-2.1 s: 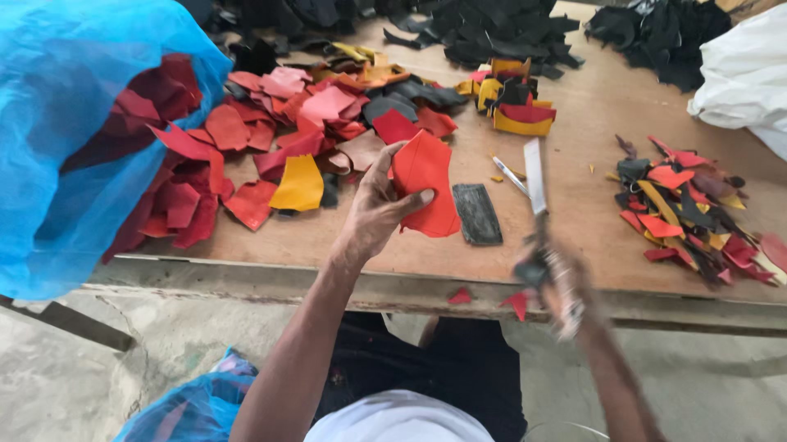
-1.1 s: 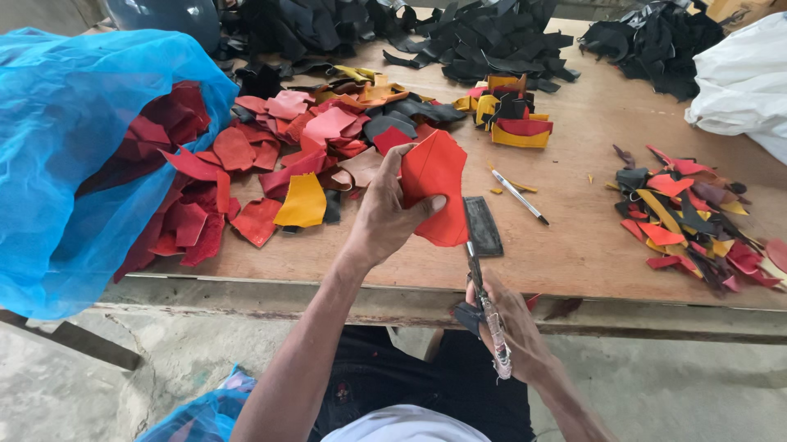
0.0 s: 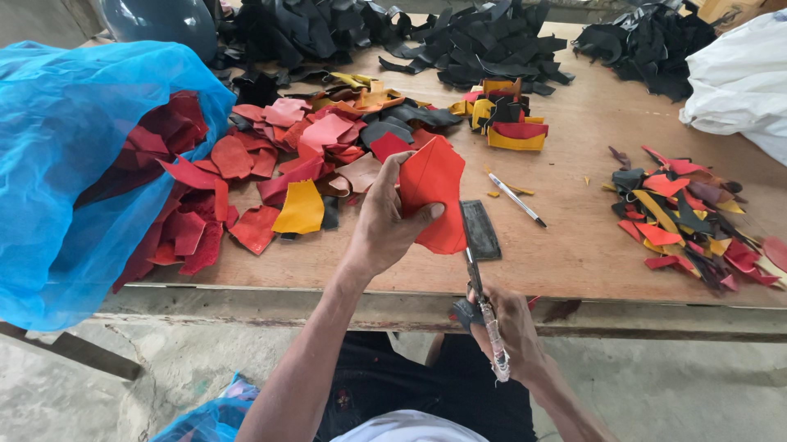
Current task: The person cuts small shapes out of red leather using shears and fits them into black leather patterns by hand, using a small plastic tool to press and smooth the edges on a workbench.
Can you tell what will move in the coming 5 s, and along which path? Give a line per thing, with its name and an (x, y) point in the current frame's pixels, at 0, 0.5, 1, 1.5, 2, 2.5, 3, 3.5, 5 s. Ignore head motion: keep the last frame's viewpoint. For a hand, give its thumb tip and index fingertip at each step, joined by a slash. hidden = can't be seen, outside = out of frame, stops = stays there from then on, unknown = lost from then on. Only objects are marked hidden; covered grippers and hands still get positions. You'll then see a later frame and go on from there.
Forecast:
orange-red leather piece: (434, 192) (437, 194) (444, 203) (445, 208) (442, 211) (451, 229) (435, 204) (434, 199) (440, 205)
left hand: (443, 208)/(423, 156) (445, 211)/(427, 157) (450, 221)/(431, 163) (450, 225)/(426, 164) (447, 231)/(426, 173) (455, 249)/(416, 183) (442, 219)/(428, 165) (440, 215)/(426, 166) (448, 221)/(427, 164)
right hand: (472, 315)/(477, 311) (465, 306)/(477, 313) (474, 305)/(476, 290) (464, 297)/(475, 295) (466, 305)/(474, 301) (468, 301)/(468, 285) (462, 319)/(473, 310) (467, 325)/(472, 309) (462, 297)/(469, 290)

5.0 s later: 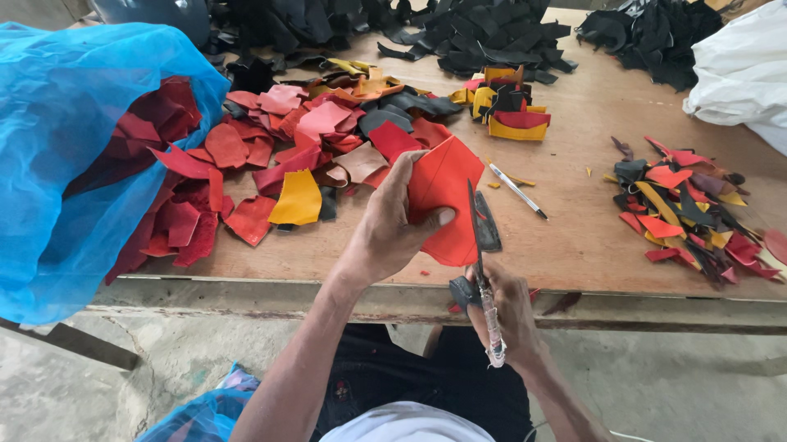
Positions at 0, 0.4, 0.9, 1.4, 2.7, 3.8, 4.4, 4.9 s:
orange-red leather piece: (445, 198) (450, 203) (459, 218) (457, 226) (468, 222) (410, 205) (400, 211) (403, 222)
shears with wrapped handles: (480, 270) (482, 271) (490, 270) (487, 272) (496, 245) (553, 165) stops
black rectangular template: (487, 223) (487, 223) (487, 223) (487, 223) (487, 223) (487, 223) (487, 223) (468, 230)
thin red leather offcut: hidden hidden hidden hidden hidden (473, 207) (505, 164) (503, 154)
left hand: (453, 214)/(432, 156) (457, 219)/(436, 157) (466, 235)/(453, 179) (457, 190)/(453, 169) (469, 188)/(465, 171) (385, 209)/(385, 189) (421, 251)/(419, 229) (389, 218)/(391, 191)
right hand: (465, 291)/(473, 284) (467, 296)/(471, 301) (469, 285)/(468, 283) (464, 291)/(460, 267) (478, 263)/(475, 258) (534, 217)/(522, 193) (514, 174)/(507, 149) (455, 211)/(453, 190)

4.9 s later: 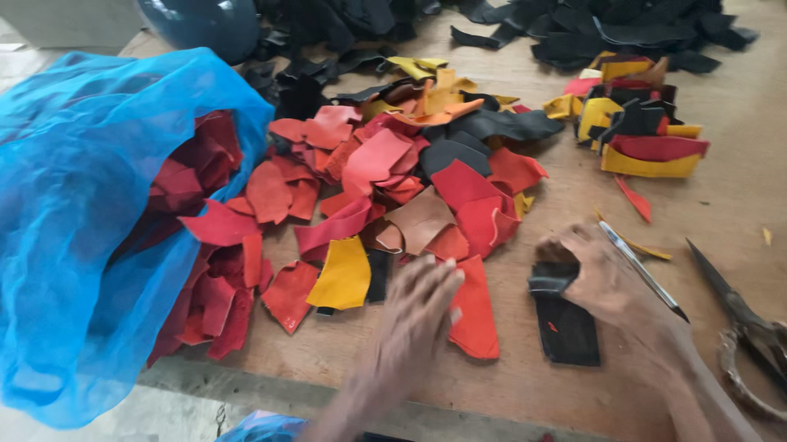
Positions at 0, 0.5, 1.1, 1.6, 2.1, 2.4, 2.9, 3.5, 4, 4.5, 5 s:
orange-red leather piece: (472, 309) (472, 309) (472, 309) (472, 309) (472, 309) (472, 309) (469, 305) (462, 316) (459, 314) (457, 310) (454, 308)
black rectangular template: (567, 319) (561, 322) (564, 323) (563, 322) (594, 310) (601, 305) (514, 301) (498, 314) (497, 316) stops
curved black leather piece: (453, 158) (453, 158) (453, 158) (452, 144) (512, 193) (550, 284) stops
left hand: (451, 314)/(454, 276) (400, 243)/(412, 201) (379, 217)/(393, 181) (424, 150)/(415, 140) (498, 200)/(496, 181) (468, 261)/(474, 237) (453, 342)/(456, 282) (447, 352)/(451, 301) (446, 337)/(450, 304) (446, 327)/(451, 301) (453, 339)/(443, 286)
right hand: (548, 281)/(546, 248) (553, 279)/(565, 263) (562, 278)/(569, 264) (554, 284)/(567, 252) (619, 288)/(609, 262) (636, 272)/(621, 256) (544, 272)/(520, 255) (513, 291)/(491, 262) (515, 294)/(497, 265) (500, 290)/(491, 265) (499, 294)/(492, 272)

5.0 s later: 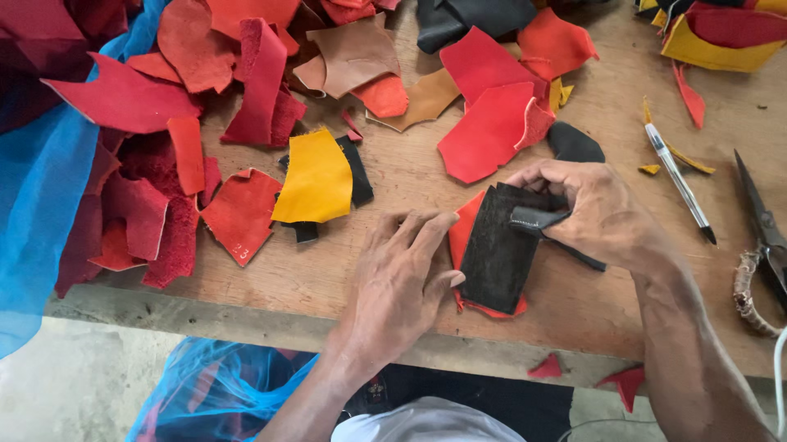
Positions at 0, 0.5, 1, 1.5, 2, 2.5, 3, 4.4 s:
orange-red leather piece: (461, 239) (459, 242) (465, 211) stops
curved black leather piece: (574, 145) (574, 145) (574, 145) (574, 145) (574, 145) (574, 145) (574, 145) (550, 238)
left hand: (459, 279)/(452, 212) (455, 287)/(457, 199) (461, 282)/(482, 234) (456, 276)/(476, 236) (453, 284)/(472, 239) (453, 281)/(473, 239) (455, 279)/(475, 239) (457, 279)/(479, 237)
right hand: (514, 219)/(506, 190) (519, 226)/(510, 188) (517, 220)/(509, 185) (622, 186)/(627, 128) (634, 201)/(584, 146) (592, 229)/(611, 182) (604, 224)/(592, 196) (581, 248)/(575, 220)

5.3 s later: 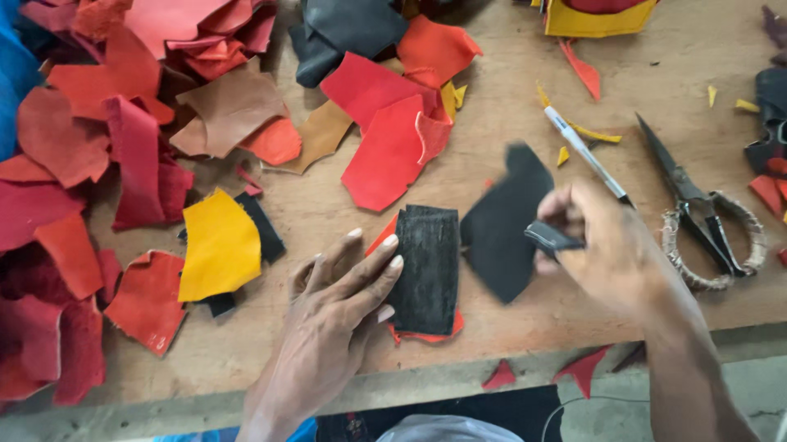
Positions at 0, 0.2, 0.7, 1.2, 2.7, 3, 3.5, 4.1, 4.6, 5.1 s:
black rectangular template: (427, 270) (426, 270) (425, 270) (425, 271) (427, 277) (426, 277) (427, 277) (427, 276) (427, 282) (434, 291)
curved black leather piece: (505, 227) (505, 237) (522, 207) (507, 251) (489, 276) (491, 278) (489, 279) (485, 290) (482, 296) (490, 293)
left hand: (386, 313)/(399, 265) (386, 314)/(399, 265) (387, 313)/(398, 264) (387, 312)/(398, 263) (385, 318)/(399, 272) (385, 319)/(399, 271) (386, 316)/(400, 271) (388, 316)/(402, 271) (384, 322)/(397, 274) (397, 334)/(403, 285)
right hand: (531, 253)/(537, 226) (571, 238)/(555, 181) (582, 223)/(573, 181) (551, 274)/(540, 231) (527, 290)/(514, 243) (526, 289)/(511, 245) (529, 293)/(511, 247) (505, 292)/(498, 257) (520, 292)/(502, 254) (520, 288)/(510, 243)

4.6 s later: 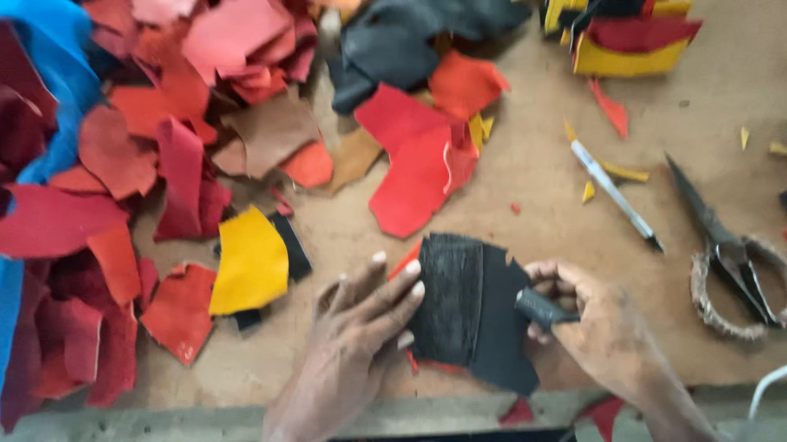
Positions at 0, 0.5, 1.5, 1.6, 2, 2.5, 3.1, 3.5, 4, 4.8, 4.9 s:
orange-red leather piece: (407, 262) (407, 262) (407, 262) (407, 262) (407, 262) (407, 262) (407, 262) (407, 262) (430, 299) stops
black rectangular template: (449, 301) (456, 310) (455, 292) (458, 291) (453, 295) (456, 281) (329, 246) (319, 234) stops
curved black leather piece: (502, 317) (510, 314) (507, 300) (508, 300) (504, 305) (503, 297) (488, 290) (487, 287) (481, 281) stops
left hand: (405, 338)/(419, 291) (416, 350)/(424, 302) (413, 335)/(427, 287) (414, 333)/(428, 289) (420, 337)/(432, 289) (485, 356)/(438, 278) (373, 308)/(337, 273) (415, 348)/(403, 289) (418, 351)/(407, 297) stops
right hand: (541, 315)/(523, 276) (540, 311)/(532, 265) (541, 293)/(527, 250) (533, 296)/(526, 252) (516, 297)/(525, 253) (525, 293)/(527, 254) (516, 292)/(526, 257) (515, 291)/(520, 263) (525, 274)/(513, 257) (510, 274)/(510, 258) (509, 273)/(510, 257)

